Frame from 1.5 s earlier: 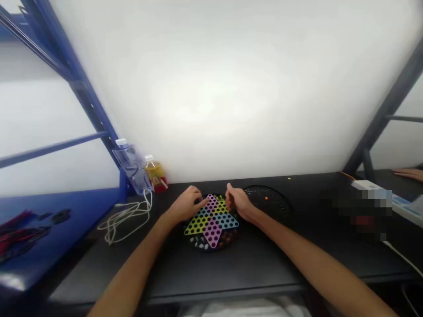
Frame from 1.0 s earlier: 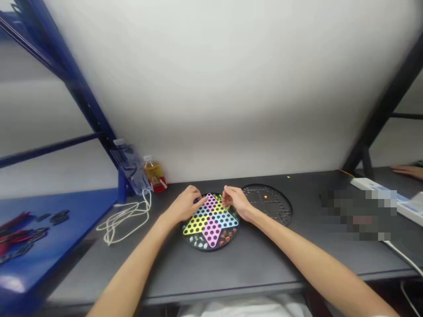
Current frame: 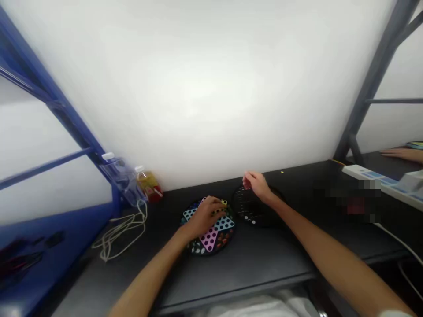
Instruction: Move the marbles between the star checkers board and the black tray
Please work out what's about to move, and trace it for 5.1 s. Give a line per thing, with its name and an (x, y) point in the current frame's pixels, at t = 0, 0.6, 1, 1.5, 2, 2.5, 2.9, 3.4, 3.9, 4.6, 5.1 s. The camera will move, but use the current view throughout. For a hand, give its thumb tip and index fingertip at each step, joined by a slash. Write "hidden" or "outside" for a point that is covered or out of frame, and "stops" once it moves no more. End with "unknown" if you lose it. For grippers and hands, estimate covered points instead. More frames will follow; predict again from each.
star checkers board: (208, 225) (207, 227) (207, 227) (207, 227) (207, 227) (207, 227) (207, 227) (207, 227) (217, 226) hidden hidden
round black tray with a printed game face: (258, 205) (258, 205) (258, 205) (258, 205) (258, 205) (258, 205) (258, 205) (261, 205) (266, 192) (233, 216) (233, 216)
left hand: (226, 213)/(230, 208) (192, 200)/(194, 199) (192, 202)/(192, 205) (191, 203)/(193, 206) (191, 203)/(193, 205) (191, 203)/(193, 206) (191, 203)/(192, 206) (191, 204)/(192, 207) (197, 205)/(198, 208) (205, 202)/(207, 211) (209, 209)/(208, 204)
right hand: (245, 173)/(244, 182) (263, 193)/(260, 191) (252, 195)/(250, 196) (210, 218)/(207, 222) (211, 219)/(209, 220) (210, 219)/(208, 220) (226, 200)/(226, 202) (270, 187)/(272, 187) (273, 167)/(272, 163) (225, 249)/(205, 232) (234, 201)/(233, 198)

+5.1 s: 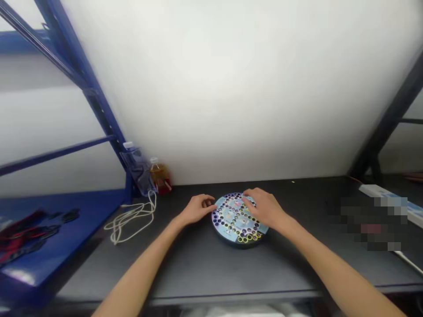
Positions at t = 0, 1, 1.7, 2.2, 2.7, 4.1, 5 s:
left hand: (218, 207)/(216, 203) (215, 213)/(217, 200) (198, 190)/(194, 185) (196, 190)/(193, 186) (196, 190)/(189, 183) (193, 190)/(192, 189) (193, 190)/(190, 184)
right hand: (244, 203)/(243, 200) (253, 197)/(260, 202) (265, 185)/(268, 180) (265, 185)/(269, 182) stops

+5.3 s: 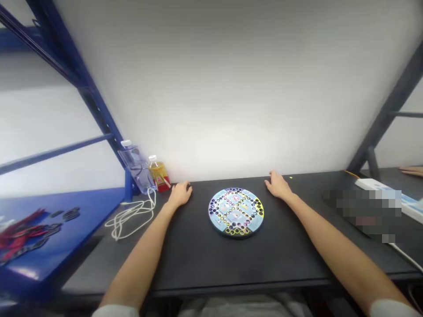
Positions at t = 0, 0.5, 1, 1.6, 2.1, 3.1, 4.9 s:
round black tray with a printed game face: (236, 211) (236, 211) (236, 211) (236, 211) (236, 211) (236, 211) (221, 215)
left hand: (192, 188)/(190, 185) (192, 187)/(188, 181) (192, 187)/(190, 184) (191, 187)/(188, 179) (191, 187)/(190, 186) (191, 187)/(189, 184) (201, 190)/(207, 197)
right hand: (266, 181)/(270, 174) (266, 180)/(269, 178) (266, 180)/(269, 176) (266, 180)/(268, 180) (266, 180)/(269, 174) (266, 180)/(269, 179) (223, 241)/(217, 221)

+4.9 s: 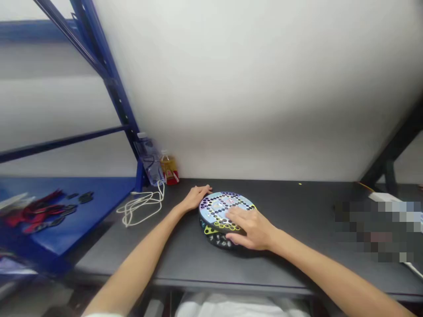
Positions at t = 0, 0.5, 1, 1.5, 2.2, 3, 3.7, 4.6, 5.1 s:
star checkers board: (223, 227) (228, 220) (212, 217) stops
round black tray with a printed game face: (228, 212) (283, 203) (271, 218) stops
handful of green marbles: hidden (249, 209) (249, 209) (234, 207) (239, 202) (245, 196) hidden hidden hidden
left hand: (209, 187)/(214, 194) (212, 196)/(214, 195) (203, 192)/(202, 196) (202, 192)/(201, 197) (203, 192)/(201, 197) (203, 192)/(201, 197) stops
right hand: (230, 238)/(225, 218) (294, 185)/(297, 190) (271, 192)/(274, 194) (238, 213)/(240, 215) (238, 196)/(240, 195) (243, 190)/(241, 197) (238, 198)/(239, 200) (237, 199)/(239, 202) (236, 200)/(242, 208)

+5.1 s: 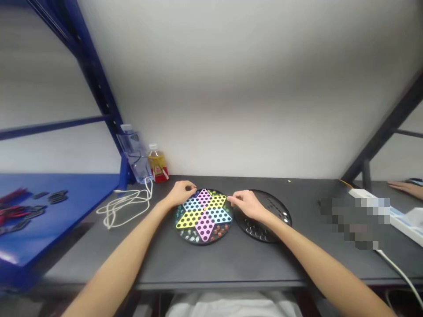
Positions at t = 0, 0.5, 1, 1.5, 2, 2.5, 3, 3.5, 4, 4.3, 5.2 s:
handful of green marbles: hidden hidden hidden hidden hidden (250, 227) (259, 230) stops
right hand: (229, 198)/(235, 206) (226, 205)/(226, 207) (229, 193)/(230, 199) (228, 200)/(232, 207) (236, 198)/(236, 199) (245, 205)/(249, 212) (247, 210)/(248, 216) (246, 212)/(246, 217) (243, 210)/(236, 209) (242, 215)/(241, 218) (249, 224)/(247, 227)

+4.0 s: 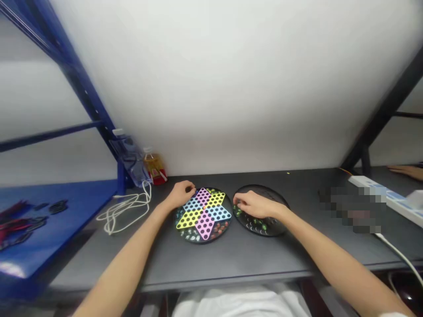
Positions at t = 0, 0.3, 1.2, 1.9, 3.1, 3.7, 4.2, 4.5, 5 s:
star checkers board: (204, 215) (204, 215) (204, 215) (204, 215) (204, 215) (202, 215) (202, 217) (202, 224) (204, 228)
left hand: (195, 190)/(196, 190) (195, 189)/(196, 190) (195, 189)/(196, 190) (195, 190)/(196, 190) (195, 188)/(196, 190) (191, 191)/(189, 193) (193, 192)/(194, 193) (200, 192)/(202, 194) (207, 193)/(210, 195)
right hand: (242, 206)/(235, 206) (241, 211)/(240, 214) (248, 220)/(247, 223) (267, 218)/(259, 216) (241, 198)/(240, 198) (236, 211)/(231, 216) (238, 202)/(232, 204) (235, 205)/(230, 207) (233, 214)/(234, 214)

